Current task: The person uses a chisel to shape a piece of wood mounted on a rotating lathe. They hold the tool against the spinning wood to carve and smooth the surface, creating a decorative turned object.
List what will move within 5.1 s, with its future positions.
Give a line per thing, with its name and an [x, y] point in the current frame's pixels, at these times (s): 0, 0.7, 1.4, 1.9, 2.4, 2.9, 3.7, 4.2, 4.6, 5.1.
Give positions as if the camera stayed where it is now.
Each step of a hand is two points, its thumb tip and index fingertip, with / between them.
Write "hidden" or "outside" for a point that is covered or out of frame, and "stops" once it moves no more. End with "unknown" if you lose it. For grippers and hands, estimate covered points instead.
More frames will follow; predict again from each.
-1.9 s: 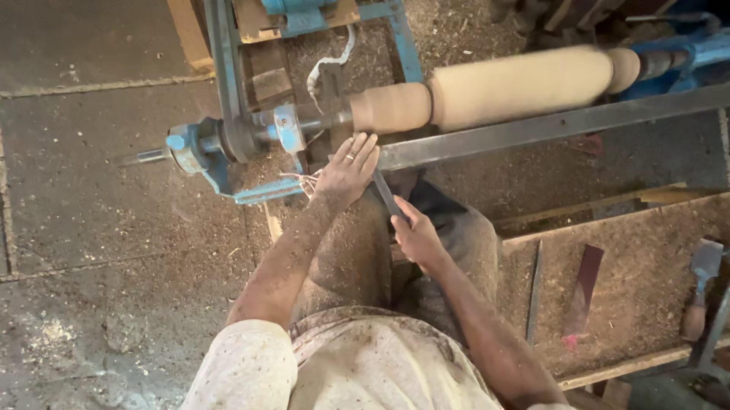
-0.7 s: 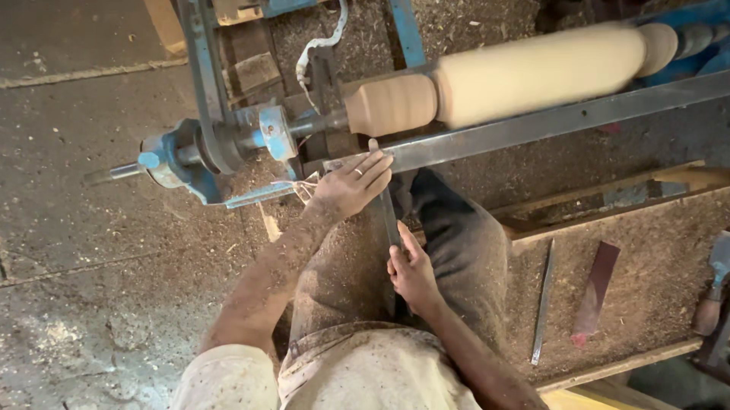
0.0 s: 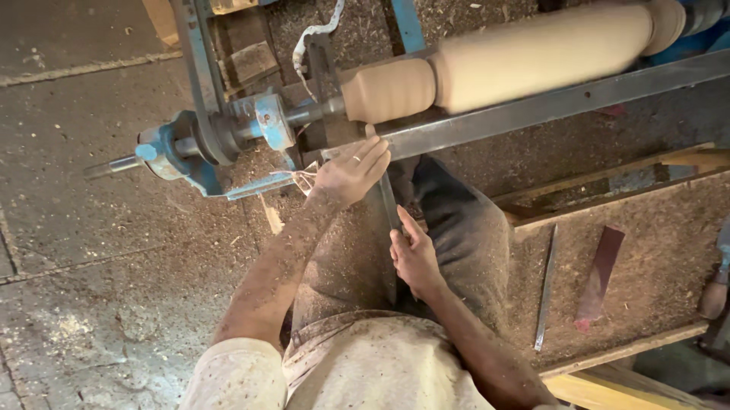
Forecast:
long flat steel chisel: [391, 210] [393, 208] [395, 206] [397, 201] [400, 200] [404, 196] [389, 207] [393, 204] [397, 195] [352, 228]
left hand: [376, 170]/[384, 152] [377, 164]/[384, 147] [375, 160]/[384, 141] [375, 159]/[384, 137] [376, 154]/[382, 136] [377, 154]/[381, 133] [378, 163]/[386, 143] [378, 159]/[383, 139] [371, 155]/[381, 132] [355, 235]/[346, 198]
right hand: [391, 234]/[397, 209] [393, 228]/[398, 204] [394, 223]/[399, 197] [397, 219]/[400, 195] [399, 216]/[402, 190] [405, 211]/[405, 185] [387, 224]/[394, 199] [392, 220]/[395, 197] [399, 210]/[398, 185] [368, 238]/[362, 221]

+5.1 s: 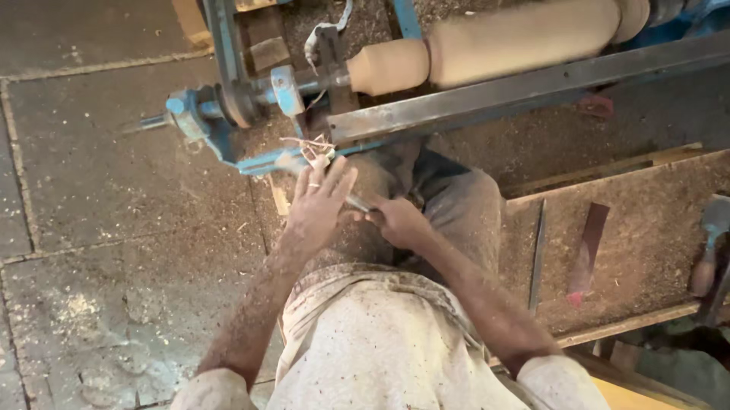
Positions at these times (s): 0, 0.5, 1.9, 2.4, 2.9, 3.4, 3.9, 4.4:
long flat steel chisel: [354, 202] [396, 171] [399, 188] [391, 189] [400, 185] [397, 186] [406, 184] [405, 183]
left hand: [356, 204]/[349, 166] [400, 183]/[397, 194] [382, 144]/[393, 126] [383, 140]/[392, 123] stops
right hand: [369, 215]/[363, 200] [394, 215]/[391, 207] [403, 210]/[402, 190] [391, 208]/[397, 188] [402, 207]/[402, 185] [399, 204]/[401, 184] [409, 202]/[409, 181] [409, 201]/[406, 180]

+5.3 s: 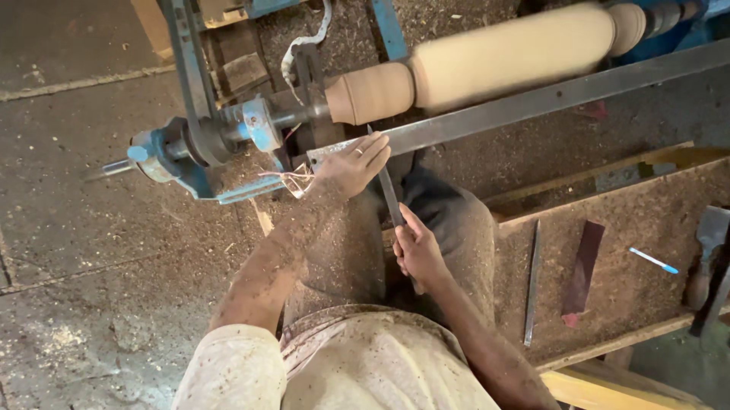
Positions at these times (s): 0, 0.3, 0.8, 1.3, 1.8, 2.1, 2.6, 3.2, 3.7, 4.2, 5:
long flat steel chisel: [394, 210] [391, 210] [396, 208] [405, 200] [394, 205] [400, 204] [392, 208] [393, 202] [404, 202] stops
right hand: [397, 229]/[398, 206] [394, 231]/[396, 207] [398, 228]/[398, 203] [412, 216]/[409, 194] [397, 219]/[395, 199] [405, 220]/[400, 198] [395, 225]/[394, 203] [397, 217]/[390, 194] [407, 219]/[402, 196] [410, 214]/[402, 193] [415, 217]/[408, 196]

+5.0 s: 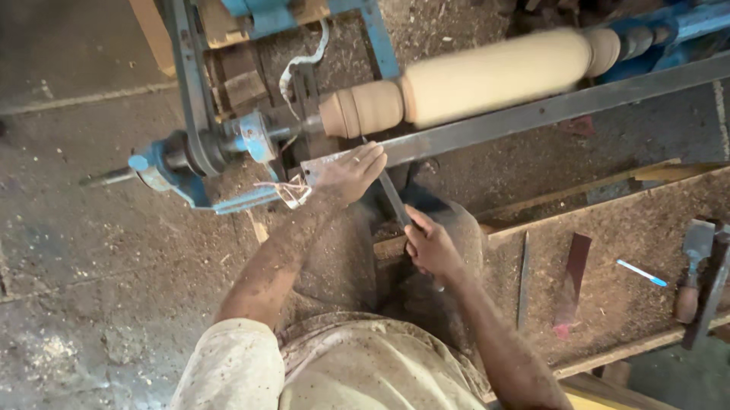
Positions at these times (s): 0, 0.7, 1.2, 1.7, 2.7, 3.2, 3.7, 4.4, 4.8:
long flat steel chisel: [400, 212] [384, 215] [405, 206] [383, 212] [395, 206] [389, 212] [402, 205] [388, 210] [398, 206]
left hand: [376, 170]/[386, 150] [381, 165]/[386, 144] [376, 164]/[383, 143] [387, 165]/[387, 141] [375, 158]/[382, 136] [382, 165]/[388, 142] stops
right hand: [407, 228]/[401, 208] [382, 231]/[386, 208] [411, 222]/[404, 201] [381, 230]/[385, 208] [399, 222]/[396, 201] [388, 228]/[388, 206] [408, 219]/[399, 197] [388, 227]/[386, 205] [401, 218]/[391, 197]

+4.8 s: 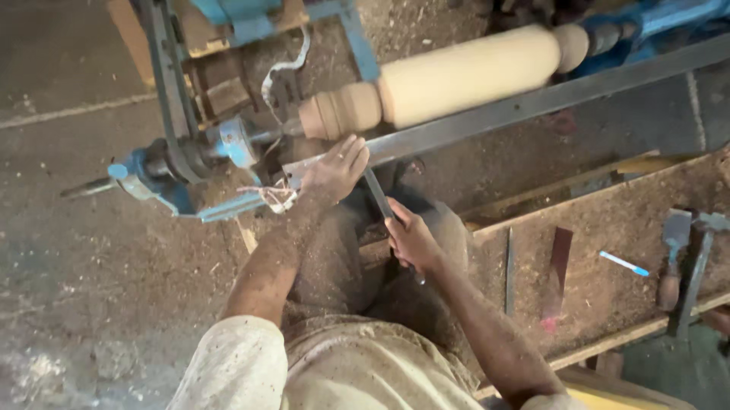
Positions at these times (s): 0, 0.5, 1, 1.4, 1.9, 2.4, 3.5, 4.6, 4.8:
long flat steel chisel: [384, 207] [397, 202] [378, 208] [379, 209] [389, 200] [373, 212] [373, 215] [332, 258] [351, 246]
left hand: [361, 165]/[368, 144] [369, 168]/[370, 139] [362, 162]/[369, 141] [363, 164]/[370, 145] [368, 164]/[371, 135] [367, 167]/[378, 145] [376, 168]/[377, 147] [320, 267]/[307, 227] [361, 242]/[351, 226]
right hand: [387, 219]/[377, 199] [404, 216]/[398, 197] [381, 222]/[378, 202] [381, 226]/[377, 204] [394, 217]/[384, 195] [370, 228]/[376, 205] [371, 230]/[375, 207] [357, 266]/[334, 242] [370, 256]/[359, 239]

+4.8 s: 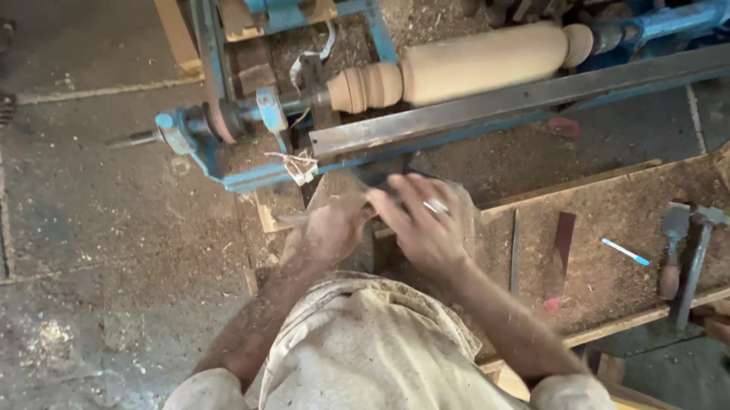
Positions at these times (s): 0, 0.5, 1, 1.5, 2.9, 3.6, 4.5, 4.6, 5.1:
long flat steel chisel: [367, 210] [393, 207] [395, 195] [402, 188] [413, 181] [396, 191] [409, 185] [411, 185] [402, 187]
left hand: [375, 212]/[366, 199] [382, 173]/[396, 153] [385, 158]/[398, 135] [385, 155]/[395, 132] [388, 143]/[394, 122] [392, 148]/[405, 125] [389, 144]/[397, 123] [389, 144]/[395, 122] [394, 148]/[404, 124]
right hand: [386, 213]/[379, 192] [391, 220]/[382, 225] [394, 212]/[398, 193] [402, 207]/[401, 186] [412, 190]/[408, 175] [391, 205]/[395, 186] [410, 201]/[407, 180] [411, 199]/[408, 179] [405, 207]/[402, 191]

